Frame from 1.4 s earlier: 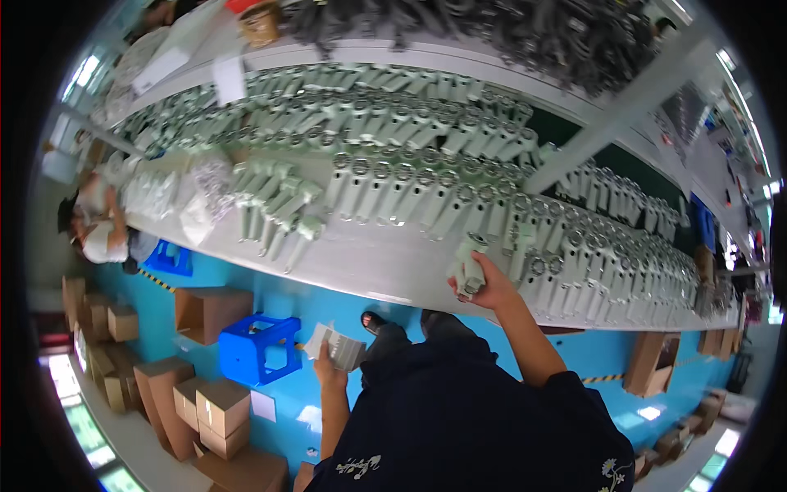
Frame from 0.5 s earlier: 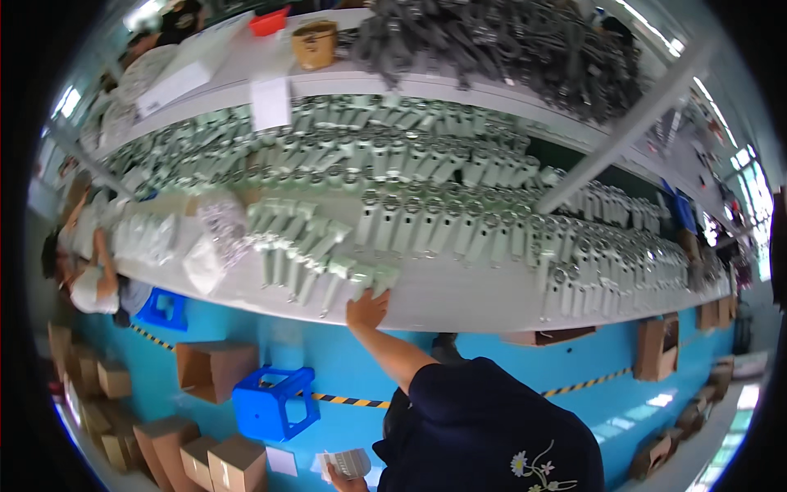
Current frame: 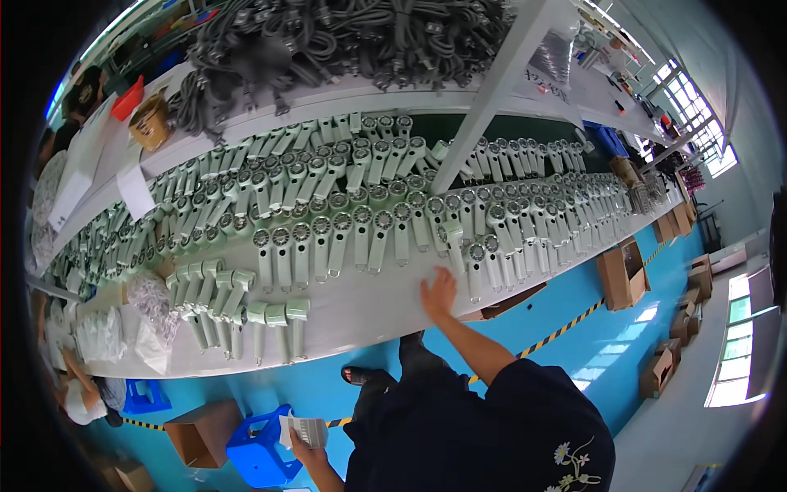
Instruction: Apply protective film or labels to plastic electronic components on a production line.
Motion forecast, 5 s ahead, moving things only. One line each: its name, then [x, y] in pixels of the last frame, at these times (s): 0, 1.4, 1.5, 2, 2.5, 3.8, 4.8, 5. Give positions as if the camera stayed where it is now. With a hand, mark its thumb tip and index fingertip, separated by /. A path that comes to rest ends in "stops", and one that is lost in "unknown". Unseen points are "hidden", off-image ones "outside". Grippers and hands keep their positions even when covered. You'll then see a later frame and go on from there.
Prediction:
folded sheet of labels: [304, 432] [329, 398] [329, 394] [334, 388] [336, 394] hidden [307, 403] [375, 388]
mint green hair dryer body: [454, 244] [458, 271] [455, 269] [466, 262] hidden [207, 326] [194, 342] [194, 342]
left hand: [287, 429]/[292, 420] [315, 394]/[317, 387] [315, 390]/[316, 384] [323, 385]/[324, 378] [329, 391]/[326, 388] [270, 468]/[270, 466] [314, 400]/[304, 390] [377, 386]/[355, 375]
right hand: [424, 282]/[438, 269] [454, 285]/[465, 283] [454, 279]/[462, 280] [464, 259]/[468, 264] [466, 277]/[471, 276] [211, 338]/[221, 330] [363, 261]/[366, 243] [447, 245]/[448, 231]

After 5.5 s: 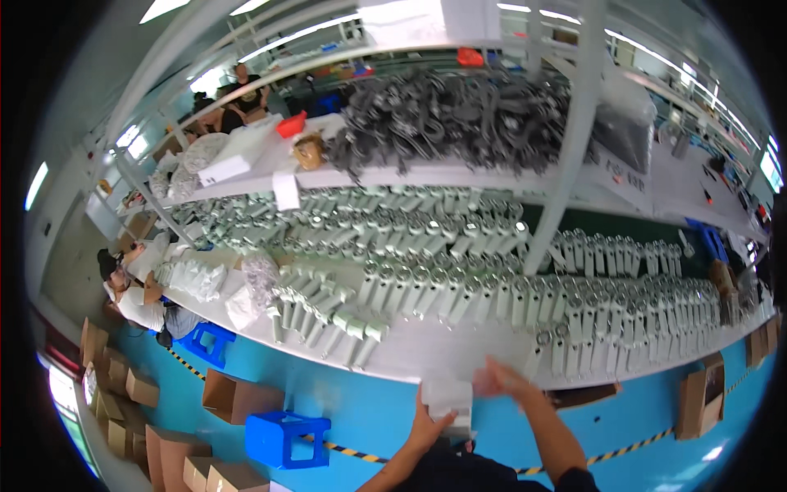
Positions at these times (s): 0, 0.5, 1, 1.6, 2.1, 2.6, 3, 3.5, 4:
folded sheet of labels: [448, 403] [454, 352] [418, 355] [463, 353] [442, 353] [406, 331] [419, 338] [426, 343] [439, 341]
left hand: [454, 414]/[426, 385] [457, 371]/[456, 359] [422, 360]/[423, 358] [338, 313]/[317, 304] [341, 326]/[329, 326] [375, 328]/[381, 326] [418, 355]/[422, 344] [430, 355]/[432, 344] [445, 354]/[446, 341]
right hand: [490, 357]/[478, 373] [466, 365]/[470, 352] [441, 355]/[455, 349] [478, 356]/[477, 356] [459, 351]/[459, 349] [426, 344]/[424, 335] [430, 357]/[439, 343] [442, 353]/[442, 340] [460, 353]/[459, 344]

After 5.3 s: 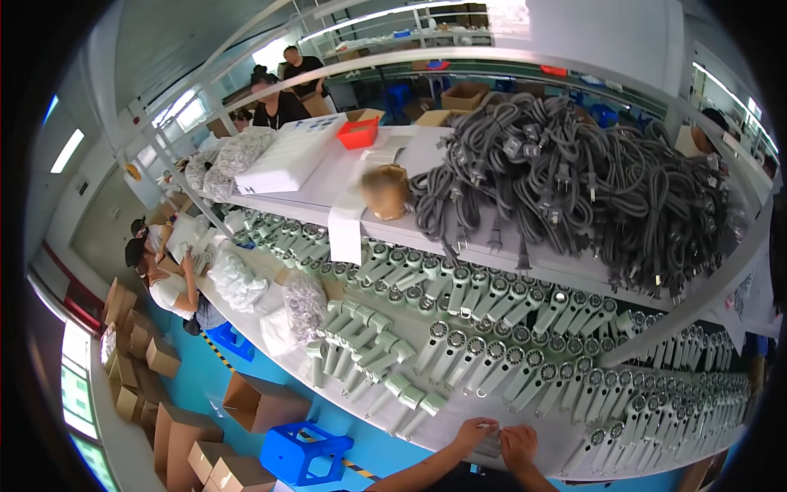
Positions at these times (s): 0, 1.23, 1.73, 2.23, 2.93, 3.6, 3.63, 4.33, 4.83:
folded sheet of labels: [489, 443] [510, 443] [514, 448] [502, 427] stops
mint green hair dryer body: [430, 346] [430, 346] [430, 346] [430, 346] [432, 340] [470, 370] [477, 379] [538, 453] [537, 474]
mint green hair dryer body: [448, 353] [448, 353] [448, 353] [448, 353] [450, 349] [461, 398] [467, 407] [532, 469] [528, 491]
left hand: [495, 425]/[496, 422] [506, 423]/[503, 419] [525, 447]/[533, 443] [469, 374]/[462, 357] [450, 364]/[439, 348] [466, 375]/[466, 377] [476, 385]/[475, 387] [536, 439]/[537, 452] [540, 457]/[549, 475]
right hand: [503, 436]/[505, 435] [515, 435]/[517, 431] [553, 450]/[555, 449] [532, 466]/[532, 466] [526, 468]/[525, 468] [535, 439]/[537, 436] [533, 434]/[536, 430] outside outside

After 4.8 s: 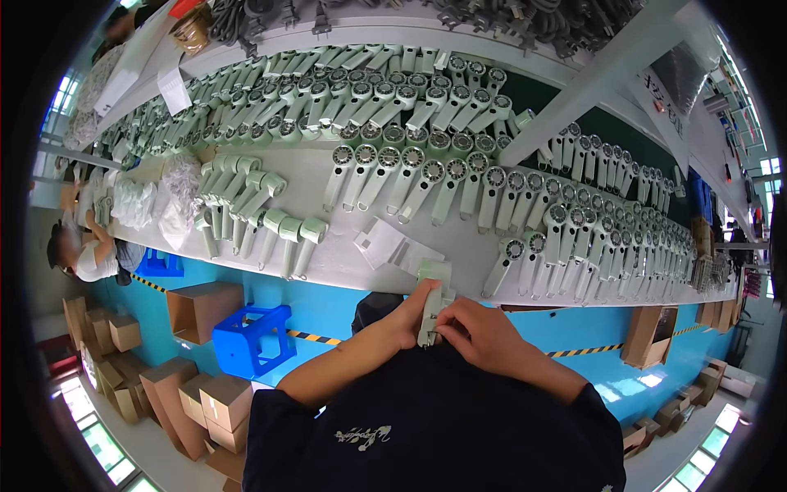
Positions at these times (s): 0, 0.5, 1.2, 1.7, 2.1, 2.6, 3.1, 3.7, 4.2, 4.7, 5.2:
left hand: [436, 278]/[456, 302] [435, 271]/[456, 292] [434, 268]/[454, 289] [433, 269]/[453, 287] [434, 270]/[455, 287] [434, 270]/[455, 287] [435, 270]/[457, 286] [436, 270]/[459, 284] [434, 269]/[456, 287] [431, 271]/[453, 291] [416, 269]/[438, 274]
right hand: [445, 331]/[447, 327] [437, 320]/[441, 314] [433, 315]/[435, 308] [432, 312]/[434, 307] [432, 311]/[435, 307] [434, 310]/[436, 306] [436, 310]/[437, 305] [435, 310]/[436, 305] [433, 309]/[436, 305] [452, 293]/[456, 285] [406, 313]/[424, 269]

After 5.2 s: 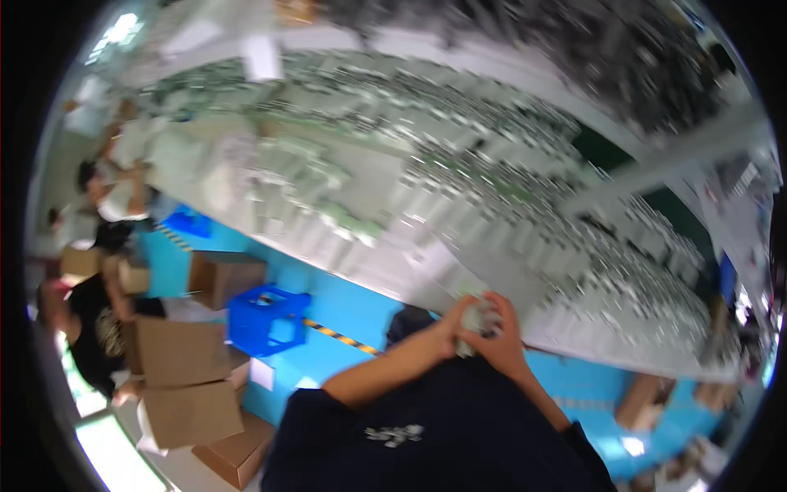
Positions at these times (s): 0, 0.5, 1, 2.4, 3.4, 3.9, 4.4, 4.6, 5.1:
mint green hair dryer body: [475, 322] [487, 307] [493, 309] [496, 302] [506, 298] stops
mint green hair dryer body: [469, 342] hidden hidden [501, 327] stops
left hand: [476, 296]/[493, 305] [487, 288]/[497, 303] [506, 294]/[518, 308] [500, 338]/[503, 314] [501, 332]/[513, 307] stops
right hand: [461, 334]/[486, 298] [474, 324]/[510, 283] [507, 307]/[521, 291] [510, 277]/[515, 269] [512, 325]/[512, 320] [508, 323]/[507, 318] stops

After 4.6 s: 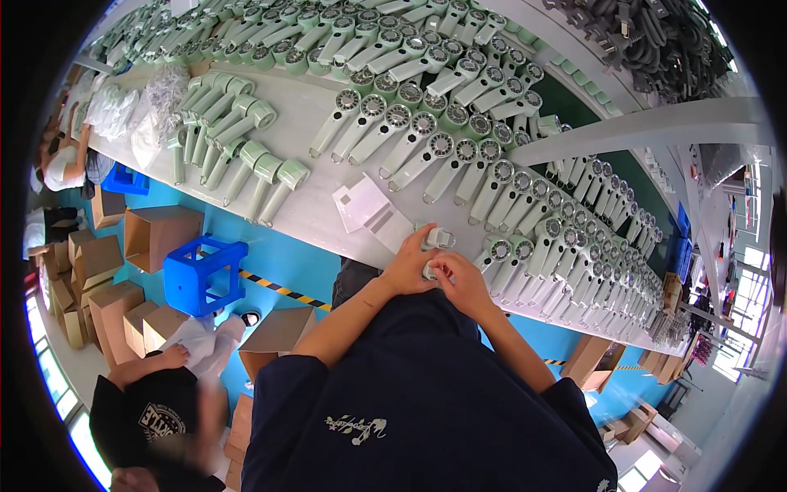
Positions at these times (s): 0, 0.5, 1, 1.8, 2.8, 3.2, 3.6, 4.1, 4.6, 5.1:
mint green hair dryer body: [439, 239] [440, 239] [440, 239] [441, 243] [386, 264] [274, 146] [288, 140] [275, 132] stops
mint green hair dryer body: [432, 269] [432, 270] [433, 269] [441, 271] [441, 215] [294, 144] [322, 144] [297, 135] stops
left hand: [437, 280]/[445, 253] [440, 279]/[444, 254] [438, 277]/[445, 254] [441, 277]/[449, 254] [398, 281]/[403, 261] [296, 148]/[292, 122] [291, 168]/[305, 145] [266, 155]/[284, 141] [363, 147]/[351, 133] [356, 135]/[343, 120]
right hand: [438, 271]/[436, 266] [436, 273]/[435, 267] [436, 275]/[434, 266] [433, 270]/[451, 245] [458, 225]/[455, 218] [307, 140]/[339, 133] [328, 150]/[361, 142] [302, 173]/[322, 166] [412, 291]/[411, 288] [378, 211]/[391, 191]

